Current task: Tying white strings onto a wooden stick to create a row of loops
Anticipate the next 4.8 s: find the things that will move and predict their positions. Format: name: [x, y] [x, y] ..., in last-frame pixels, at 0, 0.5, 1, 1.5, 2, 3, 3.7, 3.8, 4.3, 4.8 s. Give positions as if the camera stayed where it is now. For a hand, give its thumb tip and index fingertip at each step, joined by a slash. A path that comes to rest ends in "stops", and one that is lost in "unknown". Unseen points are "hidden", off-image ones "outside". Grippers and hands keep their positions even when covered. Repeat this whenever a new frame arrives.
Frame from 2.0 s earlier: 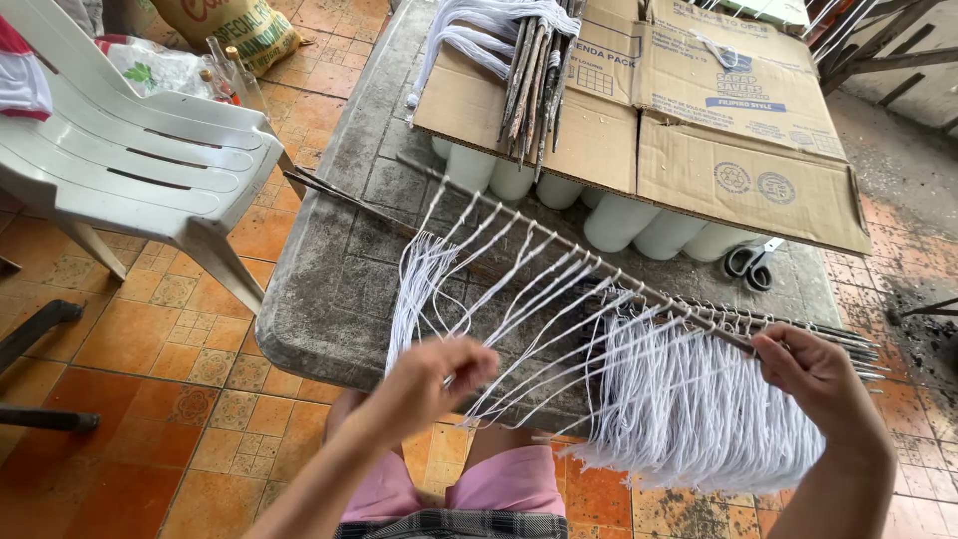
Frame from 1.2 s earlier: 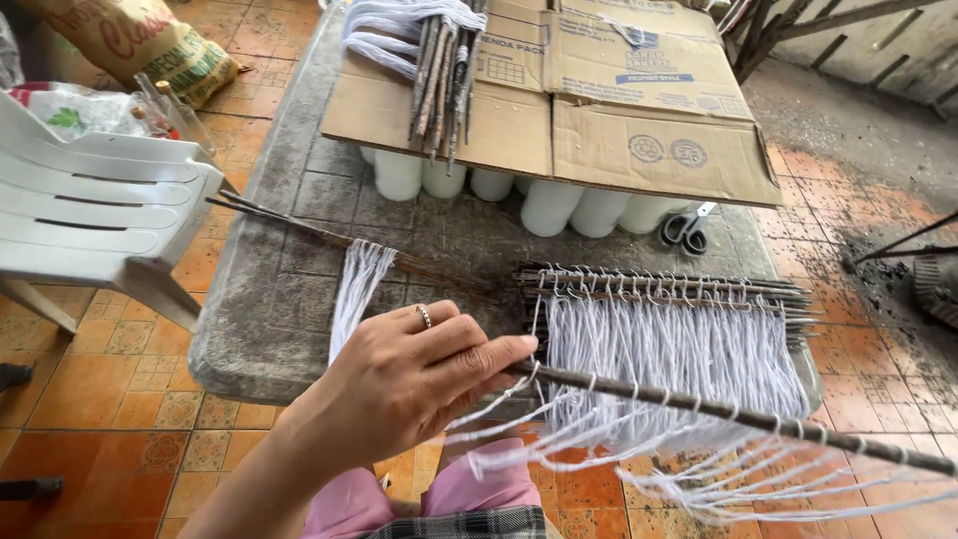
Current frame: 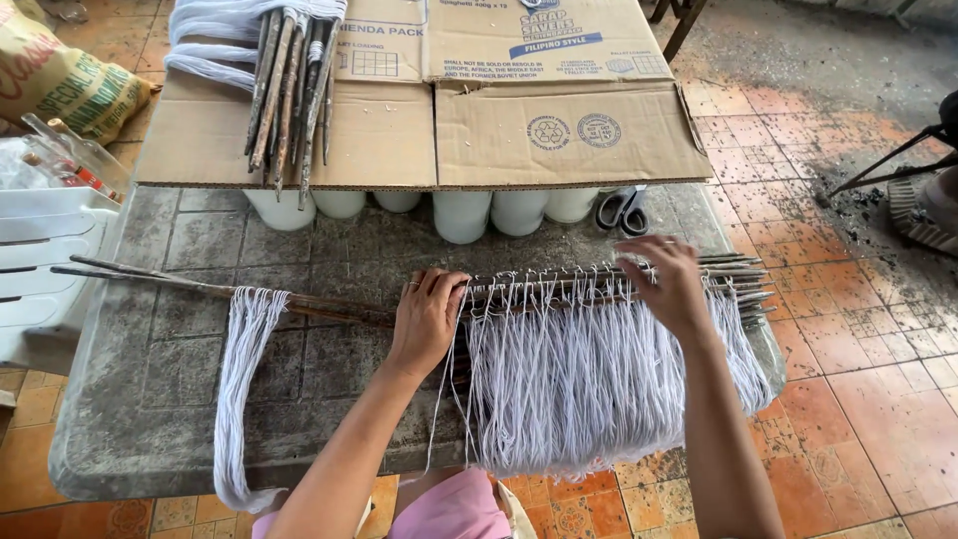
wooden stick with a row of spaced white strings: [602, 275] [604, 278] [600, 278] [630, 280] [723, 337] [727, 405] [645, 327] [620, 301] [600, 291] [612, 291]
left hand: [461, 289]/[465, 283] [459, 291]/[466, 283] [458, 292]/[464, 284] [457, 295]/[465, 285] [419, 373]/[437, 347] [416, 447]/[434, 420] [453, 353]/[460, 340] [447, 332]/[453, 326] [458, 304]/[464, 296] [560, 305]/[545, 264]
right hand: [618, 262]/[618, 253] [591, 281]/[588, 266] [558, 281]/[555, 268] [539, 319]/[555, 326] [531, 499]/[533, 497] [595, 437]/[597, 407] [785, 335]/[812, 336] [748, 303]/[777, 304] [643, 282]/[680, 263] [637, 283]/[682, 261]

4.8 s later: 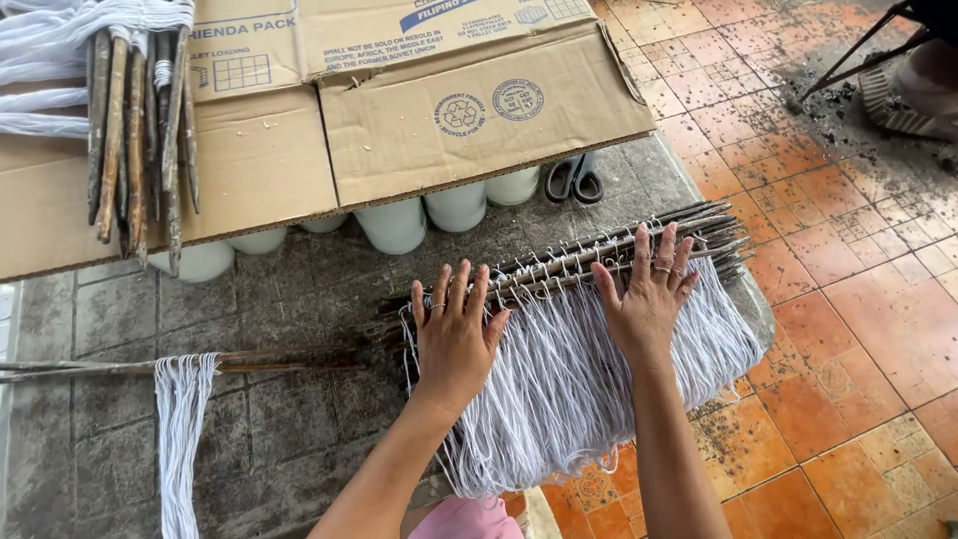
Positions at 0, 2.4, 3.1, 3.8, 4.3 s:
wooden stick with a bunch of white strings: [180, 364] [180, 364] [180, 362] [157, 397] [183, 398]
left hand: [509, 312]/[485, 268] [280, 463]/[283, 445] [247, 473]/[244, 473] [249, 482]/[249, 471] [126, 464]/[133, 436]

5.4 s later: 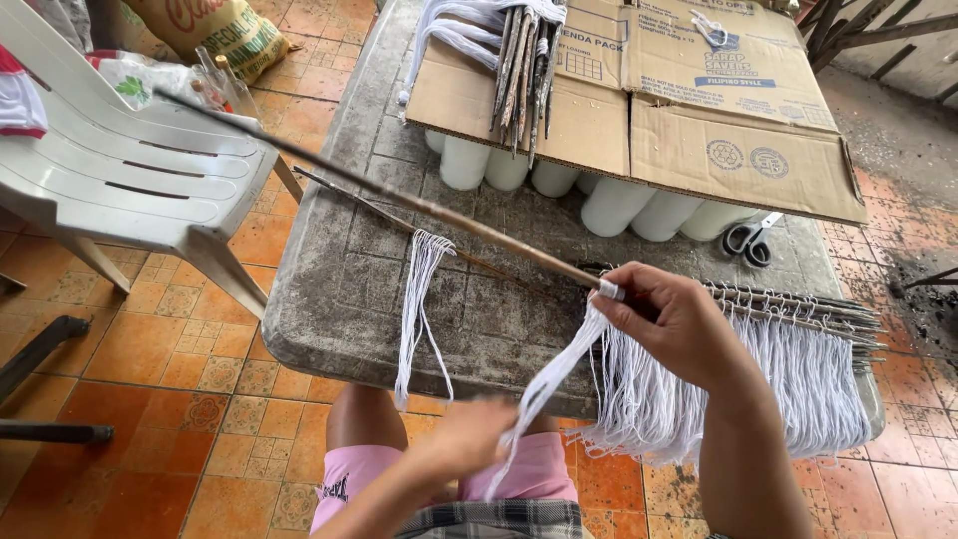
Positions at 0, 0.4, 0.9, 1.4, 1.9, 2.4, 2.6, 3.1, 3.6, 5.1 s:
wooden stick with a bunch of white strings: [427, 208] [396, 228] [406, 223] [413, 224] [445, 217] [416, 239] [424, 228] [422, 235] [407, 241] [494, 237]
left hand: [505, 438]/[510, 423] [599, 338]/[591, 280] [581, 312]/[584, 306] [592, 313]/[587, 301] [568, 299]/[573, 289] [583, 321]/[576, 322] [556, 304]/[554, 307] [577, 311]/[573, 311] [540, 292]/[543, 294] [345, 438]/[340, 445]
right hand: [596, 306]/[599, 305] [576, 318]/[572, 307] [594, 316]/[591, 305] [600, 317]/[596, 306] [618, 312]/[614, 299] [570, 318]/[569, 309] [596, 315]/[594, 311] [589, 317]/[586, 301] [579, 319]/[578, 315] [643, 326]/[644, 329]

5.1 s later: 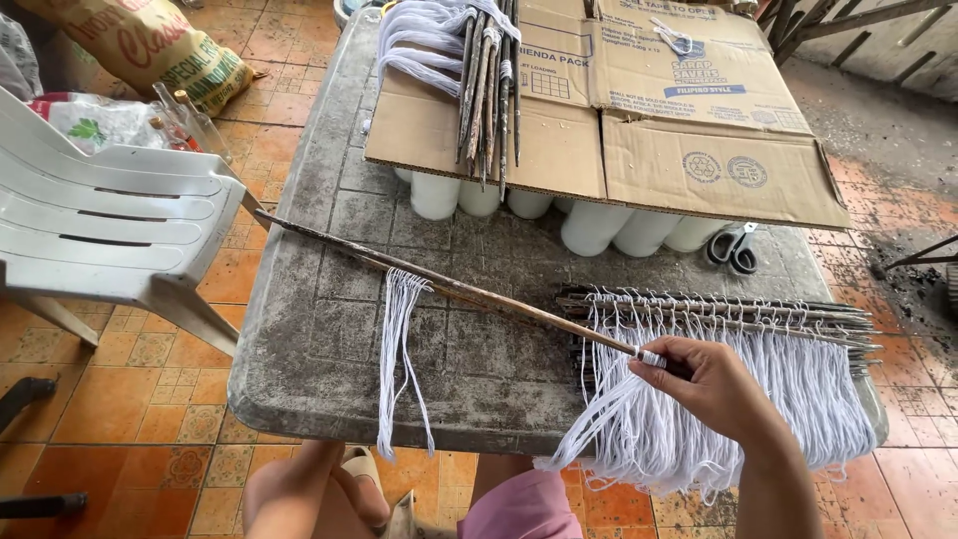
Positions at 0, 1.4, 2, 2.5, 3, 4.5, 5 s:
wooden stick with a bunch of white strings: [467, 289] [379, 301] [396, 300] [414, 311] [411, 310] [455, 298] [497, 311]
left hand: [332, 501]/[328, 508] [568, 409]/[558, 387] [566, 386]/[564, 368] [560, 374]/[565, 371] [581, 392]/[584, 384] [427, 322]/[453, 327] [309, 293]/[309, 270]
right hand: [633, 373]/[635, 376] [573, 397]/[570, 386] [563, 383]/[561, 370] [583, 381]/[584, 379] [598, 389]/[597, 390] [639, 392]/[640, 389] [684, 408]/[680, 395]

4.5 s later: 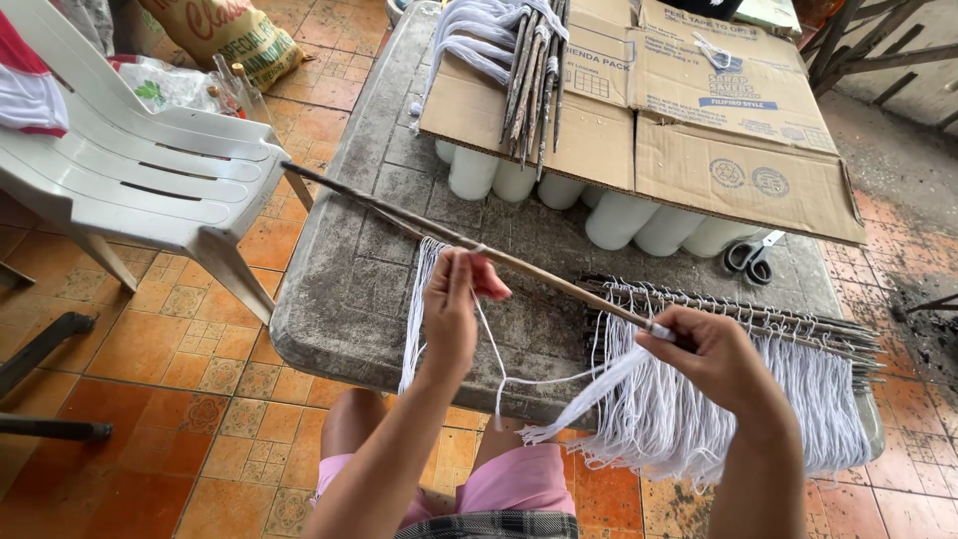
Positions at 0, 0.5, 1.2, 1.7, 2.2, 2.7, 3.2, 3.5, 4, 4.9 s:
wooden stick with a bunch of white strings: [486, 252] [522, 270] [450, 271] [491, 277] [503, 285] [489, 269] [435, 259] [448, 259] [495, 275] [455, 257]
left hand: [464, 262]/[485, 269] [364, 226]/[366, 206] [604, 357]/[605, 356] [430, 245]/[447, 223] [379, 235]/[388, 210] [488, 295]/[496, 296] [579, 359]/[576, 358] [489, 293]/[495, 297] [361, 243]/[353, 234] [513, 304]/[523, 318]
right hand: [644, 351]/[644, 349] [683, 371]/[681, 359] [612, 368]/[612, 352] [661, 381]/[661, 374] [670, 383]/[675, 380] [644, 373]/[644, 367] [586, 354]/[584, 348] [606, 355]/[607, 355] [642, 364]/[649, 369] [602, 357]/[605, 343]

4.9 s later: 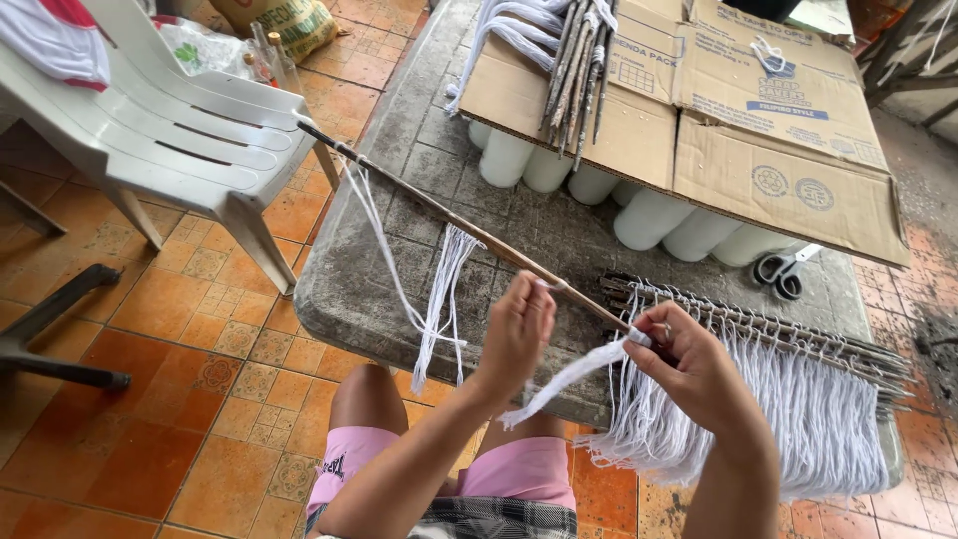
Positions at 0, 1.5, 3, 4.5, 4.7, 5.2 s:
wooden stick with a bunch of white strings: [486, 240] [463, 197] [518, 269] [556, 250] [546, 247] [539, 252]
left hand: [541, 293]/[549, 308] [615, 341]/[609, 307] [432, 292]/[450, 294] [601, 330]/[613, 312] [600, 333]/[607, 322] [573, 317]/[578, 319]
right hand: [627, 355]/[631, 340] [613, 331]/[616, 333] [671, 384]/[676, 378] [681, 370]/[684, 371] [672, 366]/[678, 368] [666, 364]/[669, 368]

